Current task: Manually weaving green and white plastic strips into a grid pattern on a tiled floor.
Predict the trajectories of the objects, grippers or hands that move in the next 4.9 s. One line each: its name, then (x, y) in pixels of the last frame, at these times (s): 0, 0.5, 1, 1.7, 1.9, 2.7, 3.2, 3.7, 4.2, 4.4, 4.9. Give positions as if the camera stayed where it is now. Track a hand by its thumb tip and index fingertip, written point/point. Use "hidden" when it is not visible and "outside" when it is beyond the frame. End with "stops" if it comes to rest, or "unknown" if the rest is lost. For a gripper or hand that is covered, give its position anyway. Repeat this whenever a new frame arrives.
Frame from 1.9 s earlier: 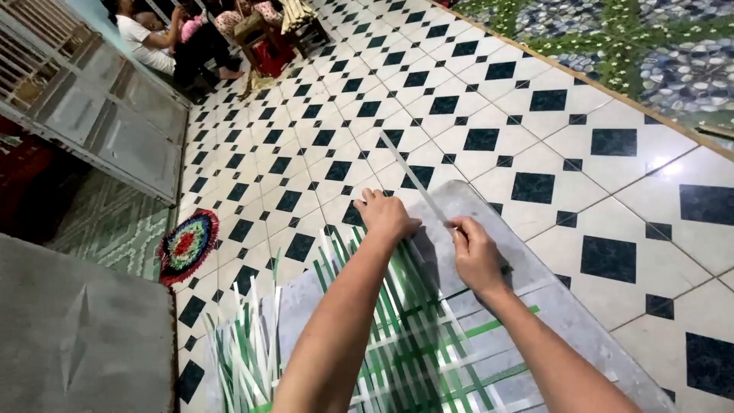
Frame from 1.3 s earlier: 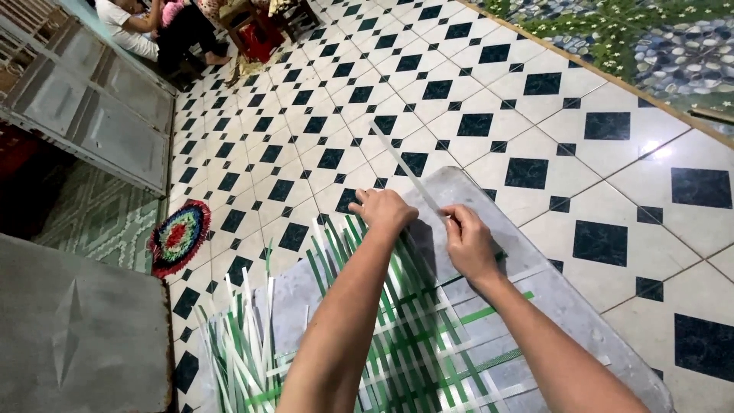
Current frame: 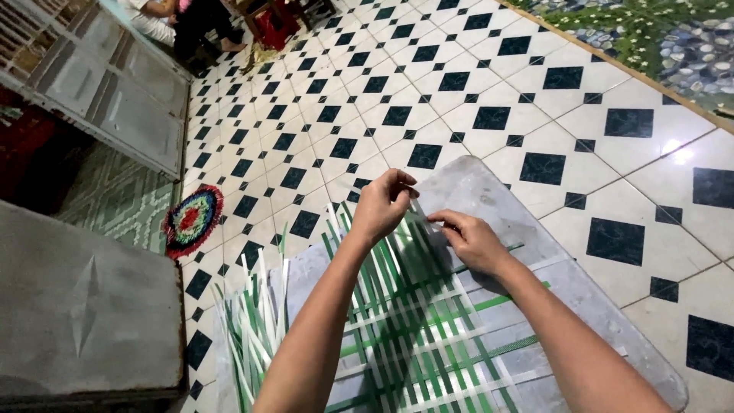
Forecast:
long translucent white plastic strip: (429, 224) (423, 227) (417, 224) (426, 221) (428, 225) (426, 235) (421, 247) (511, 253) (510, 218) (519, 216) hidden
left hand: (405, 194)/(416, 182) (379, 219)/(389, 215) (400, 220)/(398, 196) (402, 219)/(394, 203) (401, 217)/(397, 206) (393, 211)/(398, 198) (375, 240)/(375, 237) (376, 257)/(378, 257) (400, 252)/(397, 250) (396, 229)/(390, 228) (398, 222)/(389, 207)
right hand: (445, 226)/(428, 215) (431, 229)/(433, 232) (427, 233)/(434, 237) (433, 226)/(436, 218) (435, 226)/(425, 215) (428, 239)/(433, 242) (421, 242)/(443, 248) (418, 244)/(437, 243) (418, 251)/(411, 229) (416, 251)/(414, 246) (421, 255)/(414, 249)

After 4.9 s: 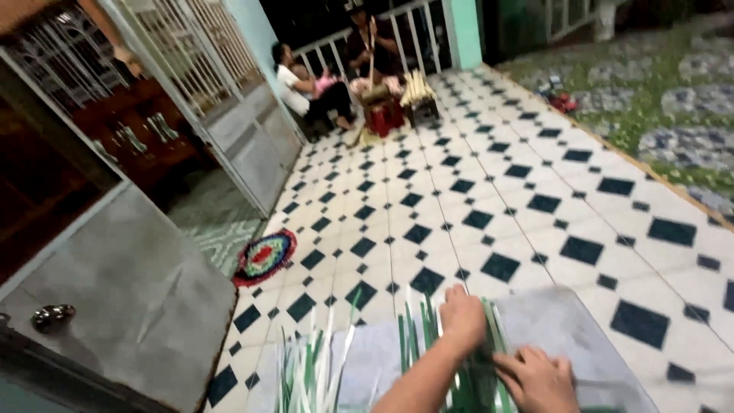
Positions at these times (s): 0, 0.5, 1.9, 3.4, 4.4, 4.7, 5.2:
long translucent white plastic strip: hidden hidden (648, 396) (637, 407) (626, 405) (625, 406) (622, 398)
left hand: (478, 327)/(472, 309) (472, 319)/(479, 313) (474, 326)/(476, 339) (480, 311)/(481, 312) (480, 304)/(471, 300) (481, 305)/(477, 309) (486, 310)/(486, 292)
right hand: (498, 372)/(491, 362) (500, 372)/(489, 346) (548, 359)/(544, 361) (535, 358)/(527, 351) (543, 357)/(535, 350) stops

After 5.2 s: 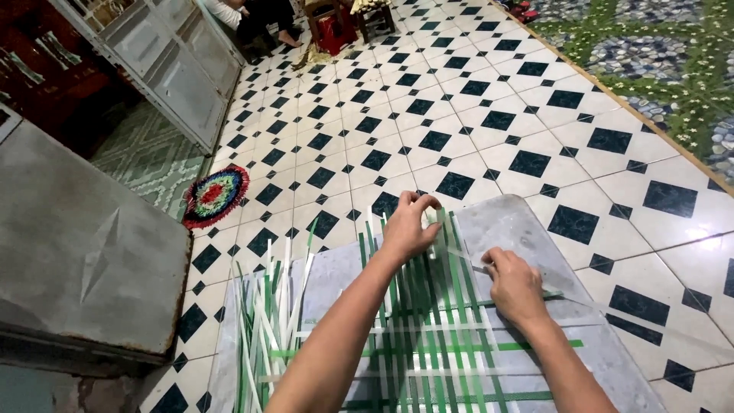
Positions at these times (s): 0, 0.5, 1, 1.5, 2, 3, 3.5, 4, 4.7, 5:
long translucent white plastic strip: (557, 293) (557, 298) (568, 284) (572, 284) (573, 285) (571, 285) (575, 286) (576, 279) (571, 277) (570, 278)
left hand: (438, 227)/(438, 209) (438, 236)/(440, 225) (427, 237)/(439, 225) (425, 230)/(423, 227) (423, 228)/(416, 219) (429, 230)/(414, 214) (418, 238)/(418, 249) (418, 257)/(431, 236) (414, 244)/(407, 229) (412, 238)/(412, 235)
right hand: (490, 266)/(483, 261) (492, 263)/(487, 256) (482, 272)/(474, 269) stops

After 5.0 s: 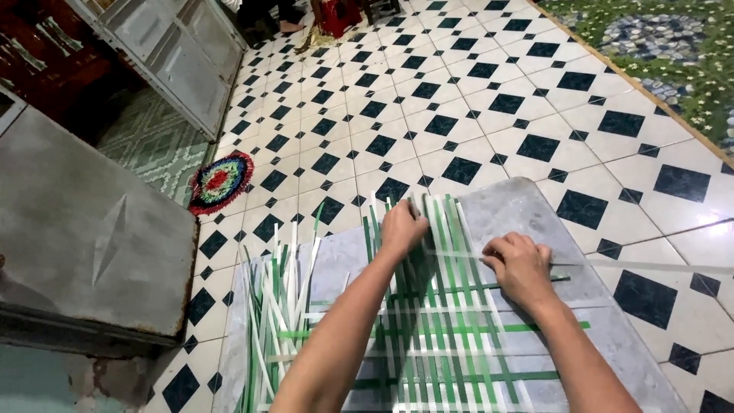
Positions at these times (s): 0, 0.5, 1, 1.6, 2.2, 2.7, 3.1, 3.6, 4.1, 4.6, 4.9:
long translucent white plastic strip: (579, 262) (577, 261) (580, 258) (574, 255) (578, 254) (583, 256) (579, 258) (575, 260) (572, 261) (570, 249) (569, 249)
left hand: (418, 223)/(418, 220) (418, 224)/(423, 234) (424, 255)/(429, 246) (407, 231)/(403, 212) (416, 242)/(409, 231) (405, 210)/(398, 202) (407, 199)/(407, 192) (419, 230)/(417, 231) (406, 257)/(420, 244) (410, 263)/(407, 247) (404, 252)/(401, 248)

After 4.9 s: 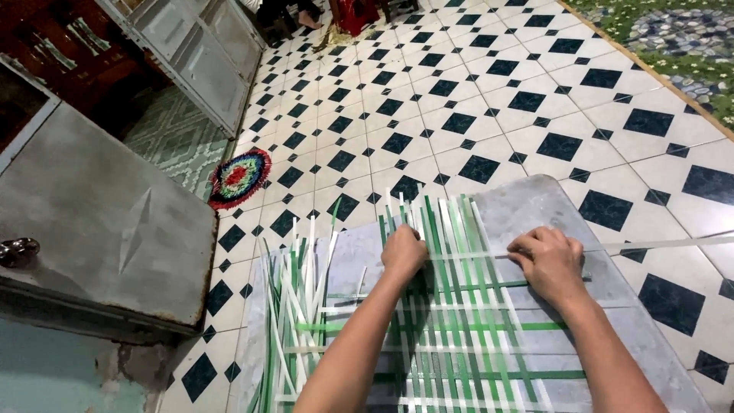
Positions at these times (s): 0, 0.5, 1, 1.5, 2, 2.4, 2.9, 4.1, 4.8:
left hand: (420, 246)/(417, 243) (419, 243)/(419, 244) (423, 242)/(420, 243) (422, 243)/(422, 240) (420, 244)/(418, 242) (425, 249)/(422, 238) (412, 241)/(410, 234) (417, 235)/(415, 239) (407, 265)/(412, 258)

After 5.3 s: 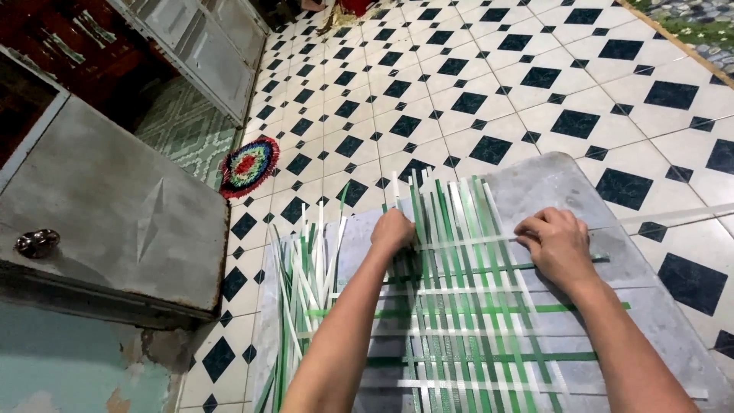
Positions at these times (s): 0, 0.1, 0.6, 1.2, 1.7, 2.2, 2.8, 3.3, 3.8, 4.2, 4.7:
left hand: (413, 228)/(411, 236) (410, 226)/(413, 235) (406, 225)/(412, 236) (416, 247)/(416, 235) (409, 251)/(404, 240) (403, 246)/(401, 248) (402, 241)/(395, 236) (391, 248)/(391, 238) (400, 257)/(399, 247) (400, 244)/(401, 247) (376, 261)/(377, 264)

